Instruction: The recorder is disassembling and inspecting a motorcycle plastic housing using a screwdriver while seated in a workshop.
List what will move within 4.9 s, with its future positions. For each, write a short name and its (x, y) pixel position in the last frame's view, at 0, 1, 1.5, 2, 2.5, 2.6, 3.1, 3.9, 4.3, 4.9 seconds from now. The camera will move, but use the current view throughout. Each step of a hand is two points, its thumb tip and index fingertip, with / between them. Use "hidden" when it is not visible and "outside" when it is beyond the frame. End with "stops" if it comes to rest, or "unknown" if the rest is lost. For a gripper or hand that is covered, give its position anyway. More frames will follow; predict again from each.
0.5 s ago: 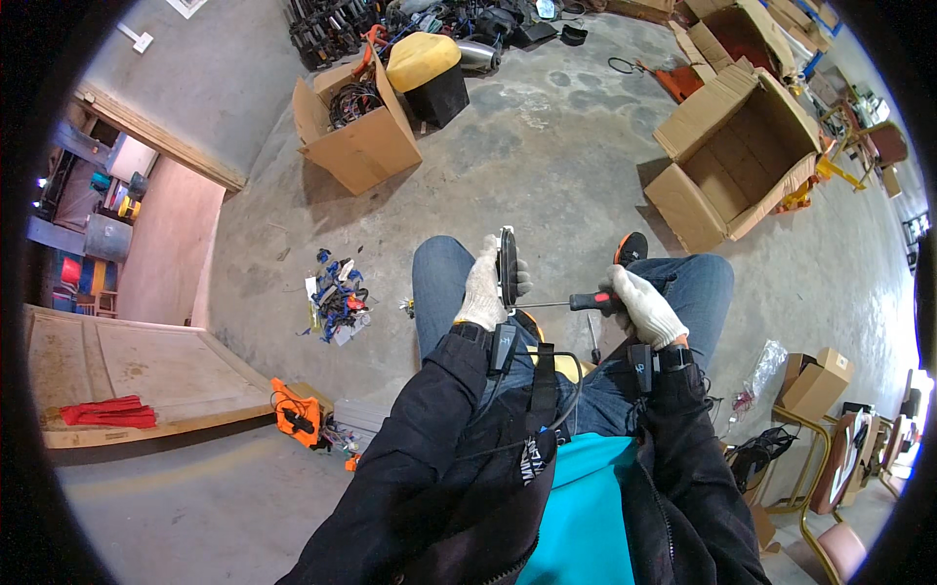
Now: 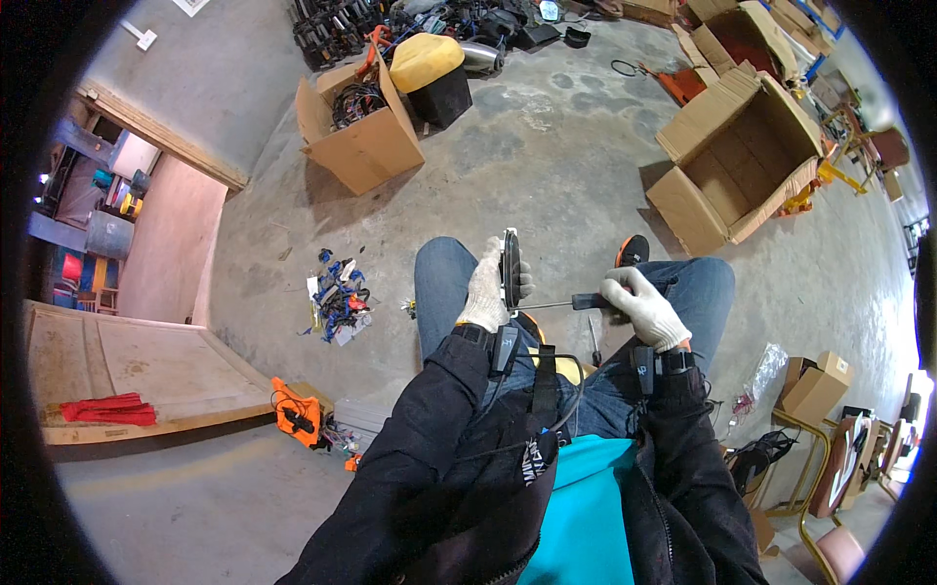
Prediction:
left hand: (490, 239)/(518, 252) (509, 236)/(531, 259) (512, 236)/(535, 259) (496, 243)/(520, 259) stops
right hand: (610, 284)/(606, 284) (621, 272)/(612, 280) (630, 268)/(614, 288) (614, 278)/(607, 297) stops

